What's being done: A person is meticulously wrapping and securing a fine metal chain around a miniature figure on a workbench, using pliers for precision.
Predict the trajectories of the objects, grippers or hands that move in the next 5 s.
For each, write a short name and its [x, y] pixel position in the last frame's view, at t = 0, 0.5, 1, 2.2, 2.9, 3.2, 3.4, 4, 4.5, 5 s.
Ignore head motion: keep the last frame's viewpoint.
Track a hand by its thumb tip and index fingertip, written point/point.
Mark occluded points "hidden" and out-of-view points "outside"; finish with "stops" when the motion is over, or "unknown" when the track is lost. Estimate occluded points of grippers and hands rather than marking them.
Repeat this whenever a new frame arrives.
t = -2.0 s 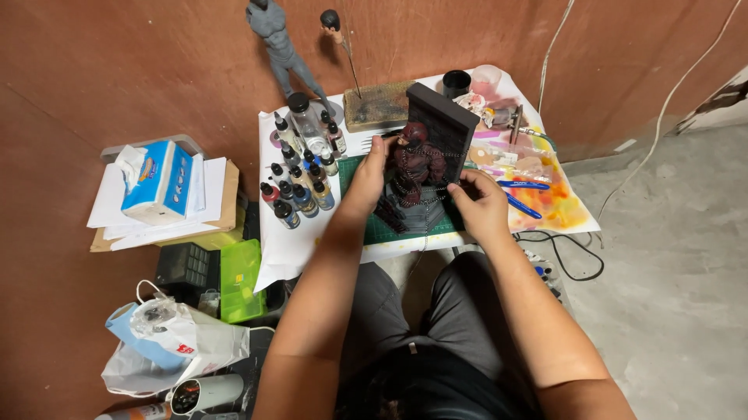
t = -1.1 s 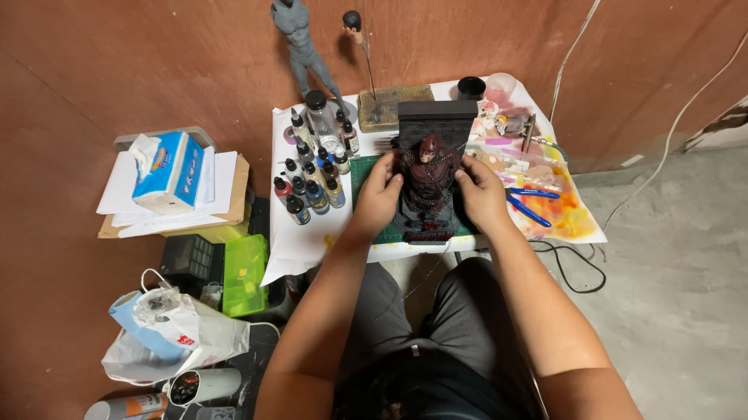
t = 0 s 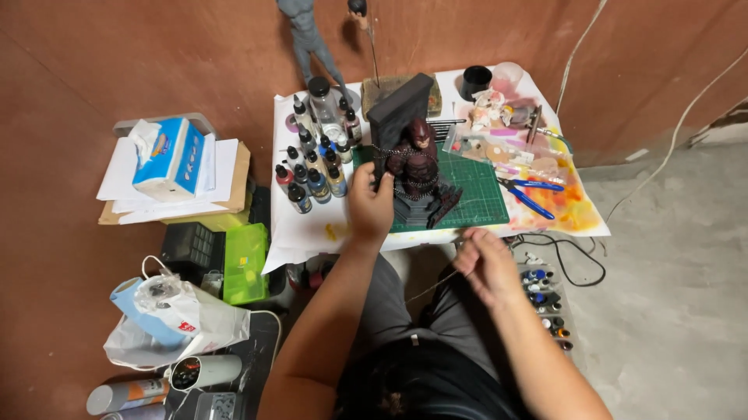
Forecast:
fine silver metal chain: [444, 222] [460, 168] [458, 170] [424, 189] [417, 185] [411, 186] [402, 194] [386, 198] [369, 174] [388, 176]
left hand: [389, 174]/[380, 167] [390, 181]/[383, 175] [383, 174]/[377, 164] [366, 155]/[365, 147] [361, 132]/[360, 125] [354, 125]/[361, 117] [347, 125]/[355, 120] [344, 120]/[337, 102] [350, 104]/[352, 83] [356, 155]/[356, 129]
right hand: [475, 232]/[466, 234] [507, 147]/[499, 141] [531, 139]/[522, 131] [542, 226]/[526, 230] [546, 223]/[531, 233] [509, 242]/[499, 252] [456, 272]/[453, 282] [412, 286]/[409, 270] [373, 201]/[370, 185] [394, 128]/[380, 130]

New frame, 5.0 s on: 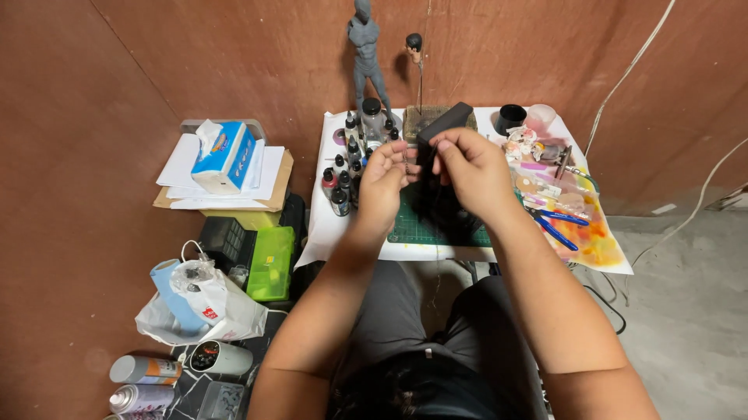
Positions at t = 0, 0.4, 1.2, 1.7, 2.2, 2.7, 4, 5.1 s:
dark red figure statue with black wall base: [446, 187] [446, 187] [446, 187] [446, 187] [446, 187] [446, 187] [446, 187] [464, 179]
fine silver metal chain: [430, 187] [435, 164] [428, 115] [422, 104] [376, 189] [417, 212] [449, 205] [463, 210]
left hand: [401, 167]/[405, 144] [433, 183]/[431, 160] [432, 115]/[449, 106] [414, 14]/[412, 23] [276, 196]/[287, 195] [314, 364]/[315, 370] [411, 210]/[408, 184] [449, 210]/[447, 206]
right hand: [444, 143]/[430, 144] [446, 91]/[435, 94] [429, 83]/[419, 73] [409, 191]/[413, 146] [399, 278]/[388, 272] [426, 328]/[419, 326] [470, 245]/[506, 209] [494, 207]/[495, 181]

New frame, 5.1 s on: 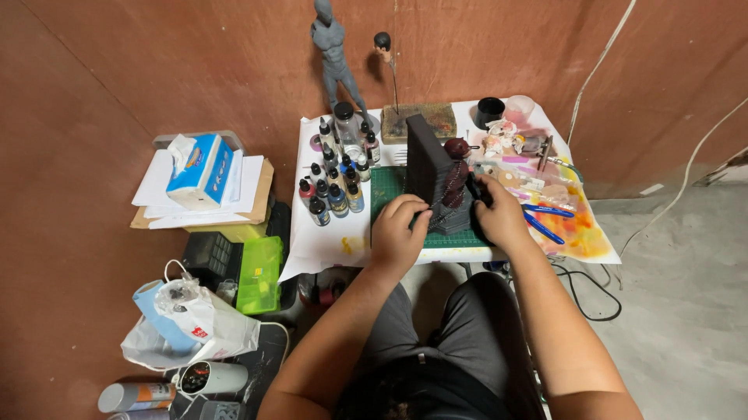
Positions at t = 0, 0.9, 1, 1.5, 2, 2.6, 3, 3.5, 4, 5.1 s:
dark red figure statue with black wall base: [442, 177] [436, 185] [437, 184] [459, 191] stops
fine silver metal chain: [443, 210] [420, 217] [421, 215] [425, 209] [430, 213] [442, 190] [452, 129] [486, 105] [440, 169] [356, 174]
left hand: [429, 210]/[426, 207] [405, 207]/[399, 190] [404, 208]/[399, 193] [393, 207]/[403, 206] [386, 199]/[393, 197] [378, 137]/[385, 139] [440, 101]/[442, 110] [471, 110]/[469, 124] [380, 160]/[397, 152] [340, 191]/[362, 171]
right hand: [477, 203]/[476, 175] [473, 184]/[471, 167] [482, 189]/[485, 175] [471, 223]/[484, 202] [479, 214]/[488, 194] [528, 161]/[532, 145] [460, 122]/[444, 102] [498, 113]/[498, 104] [475, 176]/[470, 172] [561, 91]/[559, 96]

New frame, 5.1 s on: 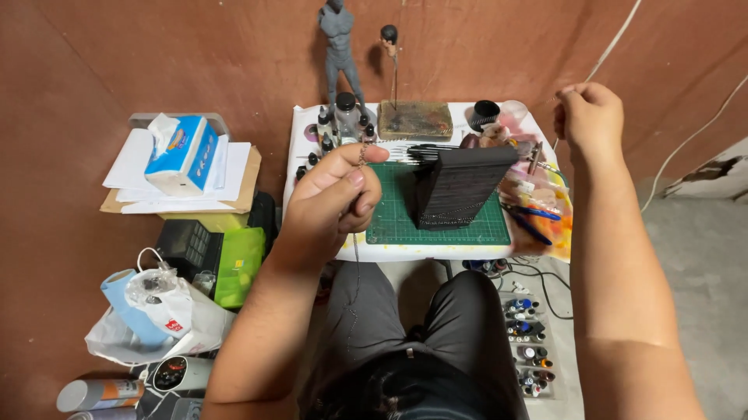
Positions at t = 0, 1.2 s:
fine silver metal chain: [365, 163] [255, 181]
left hand: [361, 177]/[384, 158] [117, 332]/[63, 320]
right hand: [564, 94]/[562, 99] [441, 40]/[440, 43]

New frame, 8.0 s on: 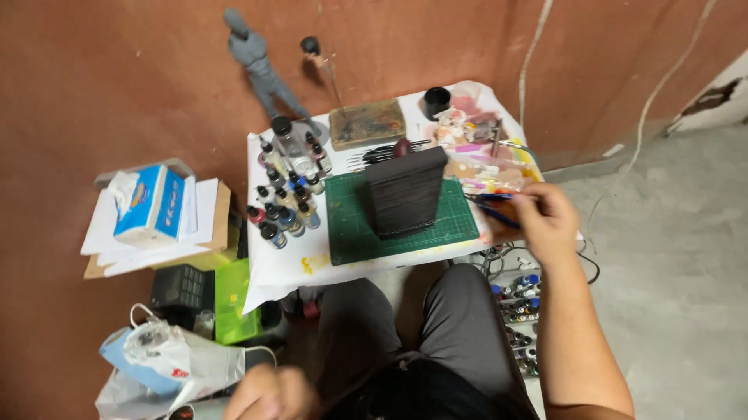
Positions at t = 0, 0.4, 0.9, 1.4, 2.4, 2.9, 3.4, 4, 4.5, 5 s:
dark red figure statue with black wall base: [404, 190] [404, 190] [412, 200] [398, 214] [403, 215] [387, 210] [390, 216] [392, 209] stops
fine silver metal chain: [411, 229] [421, 234] [421, 234] [422, 243] [443, 236] [417, 223] [463, 218] [417, 278] [374, 323] [370, 321]
left hand: [272, 407]/[272, 415] [424, 235]/[418, 207] [415, 187]/[416, 156] [367, 200]/[385, 183] [355, 192]/[387, 186] [354, 196]/[385, 187] [358, 198]/[386, 183] [401, 292]/[403, 273] [352, 295]/[363, 294] [353, 297]/[364, 289]
right hand: [518, 197]/[523, 194] [453, 219]/[454, 204] [450, 225]/[445, 213] [429, 256]/[433, 249] [439, 239]/[432, 241] [413, 213]/[413, 219] [456, 197]/[454, 212] [434, 328]/[433, 332] [394, 355]/[394, 362] [399, 319]/[389, 319]

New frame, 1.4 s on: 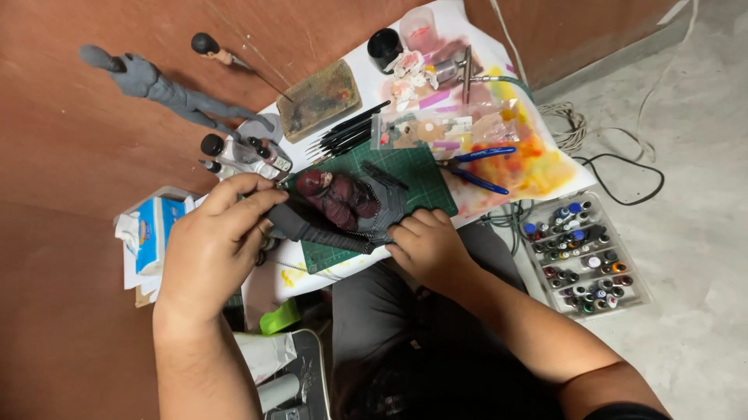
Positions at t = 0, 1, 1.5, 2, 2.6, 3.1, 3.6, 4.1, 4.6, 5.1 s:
dark red figure statue with black wall base: [335, 210] [332, 217] [311, 216] [318, 220] [332, 204] [332, 204] [332, 204] [325, 199] [344, 184] [334, 191]
fine silver metal chain: [368, 237] [350, 250] [318, 242] [327, 252] [341, 297] [322, 340] [338, 324] [312, 280] [316, 258] [338, 248]
left hand: [269, 221]/[282, 197] [247, 220]/[279, 204] [249, 224]/[277, 206] [253, 225]/[275, 201] [350, 298]/[348, 279] [299, 311]/[313, 308] [318, 303]/[326, 293] [296, 289]/[317, 272] [323, 284]/[331, 260] [354, 265]/[363, 261]
right hand: [386, 244]/[390, 235] [358, 248]/[350, 252] [317, 227]/[323, 231] [325, 219]/[332, 235] [370, 347]/[371, 351] [362, 358]/[365, 363] [377, 309]/[370, 309] [356, 247]/[363, 236] [386, 222]/[384, 213] [380, 243]/[376, 241]

